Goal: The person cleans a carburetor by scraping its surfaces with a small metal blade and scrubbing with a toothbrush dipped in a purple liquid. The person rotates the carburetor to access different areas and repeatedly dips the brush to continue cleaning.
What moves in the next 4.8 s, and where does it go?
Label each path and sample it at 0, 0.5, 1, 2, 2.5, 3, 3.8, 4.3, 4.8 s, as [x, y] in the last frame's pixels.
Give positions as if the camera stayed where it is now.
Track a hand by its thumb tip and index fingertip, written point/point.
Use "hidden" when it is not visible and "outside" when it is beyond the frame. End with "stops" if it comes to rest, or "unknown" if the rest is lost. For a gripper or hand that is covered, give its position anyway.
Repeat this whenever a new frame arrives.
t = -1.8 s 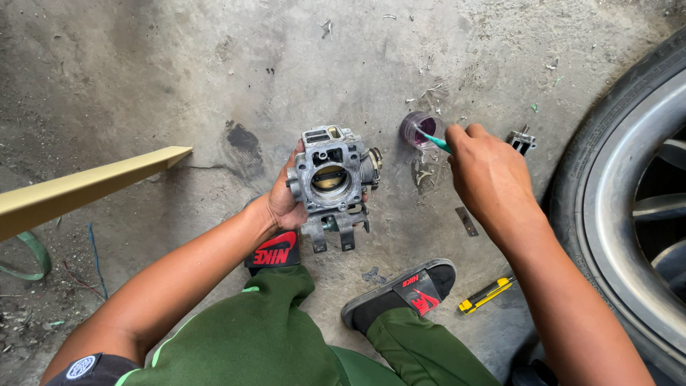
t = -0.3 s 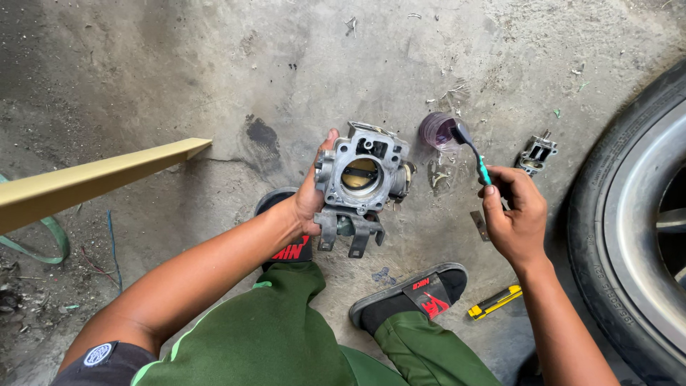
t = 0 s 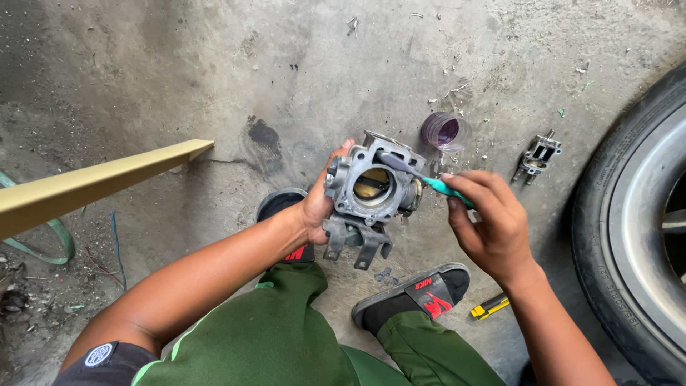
metal carburetor: [371, 195] [369, 194] [363, 200] [340, 186] [342, 178] [336, 184] [335, 188] [346, 197] [348, 201]
teal toothbrush: [437, 186] [434, 181] [434, 179] [425, 174] [434, 173] [416, 187] [424, 183] [413, 189] [427, 179]
left hand: [343, 140]/[393, 176] [344, 141]/[394, 178] [336, 146]/[386, 183] [322, 133]/[365, 159] [305, 130]/[361, 154] [306, 134]/[365, 175] [306, 135]/[360, 170] [335, 142]/[373, 182] [333, 141]/[369, 176]
right hand: [453, 198]/[452, 179] [456, 191]/[452, 175] [461, 190]/[452, 170] [442, 193]/[431, 167] [444, 191]/[439, 169] [437, 203]/[429, 183] [439, 201]/[429, 183] [440, 200]/[434, 184] [445, 190]/[440, 174]

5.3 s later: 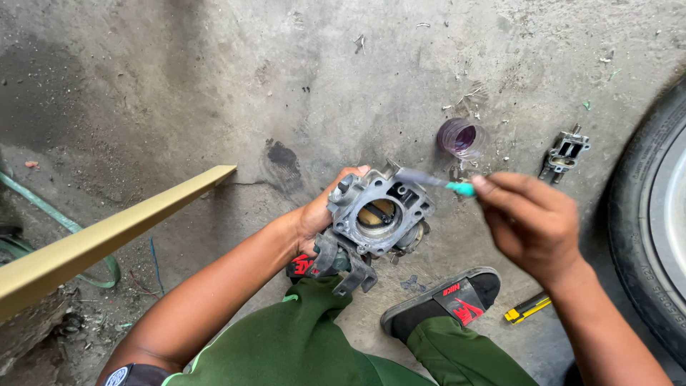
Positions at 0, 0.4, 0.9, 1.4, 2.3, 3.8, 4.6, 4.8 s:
metal carburetor: [375, 223] [381, 231] [384, 231] [384, 230] [363, 212] [382, 215] [372, 186] [368, 180]
teal toothbrush: [460, 188] [445, 206] [439, 207] [418, 223] [511, 149] [534, 183] [503, 182] [474, 176]
left hand: [359, 163]/[397, 200] [371, 175]/[405, 214] [375, 176]/[405, 217] [374, 175]/[405, 220] [344, 159]/[385, 193] [356, 162]/[405, 199] [337, 163]/[377, 151] [323, 150]/[370, 142]
right hand: [474, 203]/[468, 190] [469, 213]/[455, 201] [468, 211]/[452, 196] [459, 219]/[443, 207] [529, 160]/[531, 128] [566, 172]/[577, 171] [528, 179]/[528, 182] [510, 164]/[513, 172]

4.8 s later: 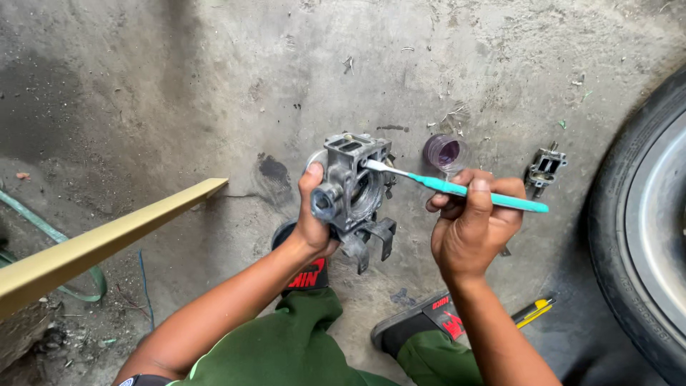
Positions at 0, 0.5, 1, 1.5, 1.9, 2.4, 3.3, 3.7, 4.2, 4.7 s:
metal carburetor: [355, 193] [363, 209] [356, 196] [356, 209] [361, 218] [370, 227] [356, 188] [356, 176] [354, 188] [370, 220]
teal toothbrush: [454, 189] [477, 224] [449, 215] [471, 218] [488, 208] [502, 267] [451, 228] [465, 211] [484, 155] [490, 139]
left hand: [311, 163]/[357, 156] [334, 160]/[385, 190] [326, 150]/[374, 177] [330, 156]/[380, 186] [344, 167]/[388, 196] [356, 174]/[384, 207] [333, 156]/[351, 170] [348, 161]/[338, 165] [341, 153]/[357, 164] [358, 165]/[404, 206]
right hand: [487, 177]/[491, 185] [454, 203]/[460, 205] [457, 191]/[456, 198] [443, 216]/[435, 206] [459, 213]/[449, 204] [484, 273]/[446, 250] [425, 205]/[417, 195] [445, 192]/[431, 180] [463, 147]/[451, 151] [487, 131]/[473, 138]

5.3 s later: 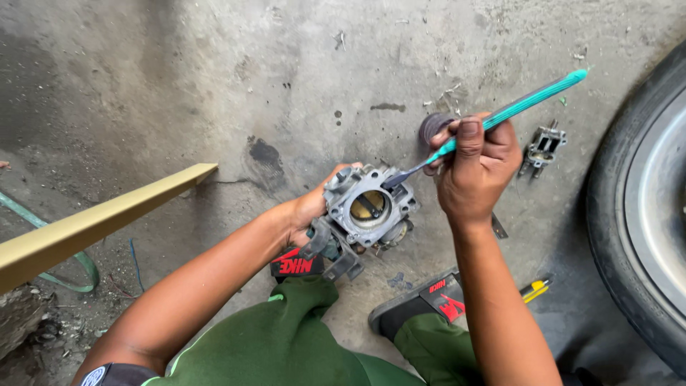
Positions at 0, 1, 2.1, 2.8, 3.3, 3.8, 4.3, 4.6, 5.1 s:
metal carburetor: [364, 212] [357, 203] [348, 223] [323, 222] [324, 228] [334, 229] [363, 246] [368, 246] [366, 231]
teal toothbrush: [485, 125] [539, 128] [536, 173] [530, 126] [491, 131] stops
small flat metal blade: [498, 227] [498, 227] [498, 227] [498, 227] [498, 227] [494, 224] [480, 217] [463, 225] [413, 244]
left hand: [357, 158]/[396, 192] [336, 146]/[388, 179] [352, 160]/[382, 185] [326, 166]/[355, 188] [325, 172]/[351, 203] [329, 180]/[360, 208] [349, 189]/[385, 226] [349, 199]/[388, 215] [337, 200]/[371, 209]
right hand: [469, 120]/[458, 127] [532, 120]/[539, 124] [542, 178]/[549, 158] [515, 129]/[540, 125] [481, 143]/[502, 118] [495, 235]/[508, 225] [483, 225]/[492, 219] [487, 248]/[494, 230] [436, 266]/[429, 239]

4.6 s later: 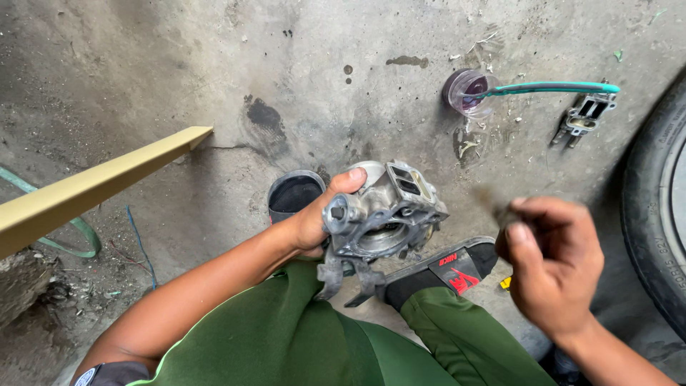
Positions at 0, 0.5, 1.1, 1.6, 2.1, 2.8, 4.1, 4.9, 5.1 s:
metal carburetor: [381, 223] [379, 208] [374, 201] [372, 198] [381, 216] [387, 210] [382, 209] [385, 219] [364, 170]
small flat metal blade: [493, 205] [433, 225] [426, 226] [429, 224] [446, 187] [434, 204] [451, 193] [453, 196] [453, 207]
left hand: [361, 172]/[404, 189] [348, 174]/[385, 182] [348, 178]/[368, 177] [341, 170]/[374, 167] [355, 158]/[404, 191] [364, 170]/[394, 186] [354, 158]/[389, 178] [363, 160]/[407, 199] [369, 186]/[354, 141]
right hand: [517, 230]/[527, 210] [458, 250]/[451, 219] [441, 254]/[436, 223] [453, 241]/[424, 221] [469, 204]/[473, 186] [466, 220]/[470, 200] [477, 207]/[485, 195] [488, 202]/[493, 195] [469, 217]/[473, 207]

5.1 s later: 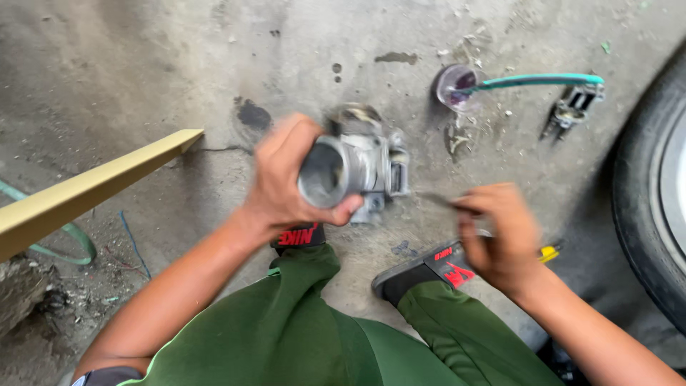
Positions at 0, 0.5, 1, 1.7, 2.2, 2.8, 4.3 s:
metal carburetor: [354, 167] [310, 146] [329, 175] [341, 187] [348, 175] [369, 196] [363, 201]
teal toothbrush: [527, 79] [527, 79] [492, 84] [523, 117] [517, 127] [456, 177] [456, 169]
small flat metal blade: [442, 200] [429, 134] stops
left hand: [358, 183]/[343, 138] [264, 108]/[325, 105] [290, 116]/[351, 133] [308, 160]/[353, 161] [304, 128]/[369, 131] [335, 138]/[402, 173] [334, 134]/[396, 175]
right hand: [460, 210]/[464, 201] [508, 140]/[491, 123] [524, 93]/[526, 90] [541, 129]/[544, 120] [525, 138]/[528, 126] [500, 135]/[507, 163] [487, 140]/[493, 163]

